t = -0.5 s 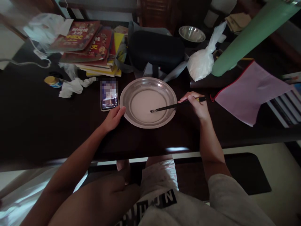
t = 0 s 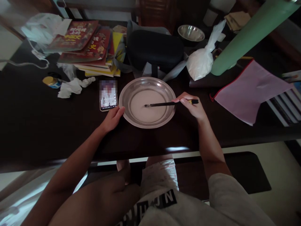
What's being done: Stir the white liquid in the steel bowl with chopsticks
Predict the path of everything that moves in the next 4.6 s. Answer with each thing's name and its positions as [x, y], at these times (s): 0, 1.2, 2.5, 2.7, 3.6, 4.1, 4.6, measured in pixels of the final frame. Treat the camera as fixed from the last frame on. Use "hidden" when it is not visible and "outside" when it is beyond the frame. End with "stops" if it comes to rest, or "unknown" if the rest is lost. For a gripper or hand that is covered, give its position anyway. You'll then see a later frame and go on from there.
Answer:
black chopsticks: [171, 104] [178, 105] [177, 105] [171, 103] [173, 106] [176, 102] [173, 106]

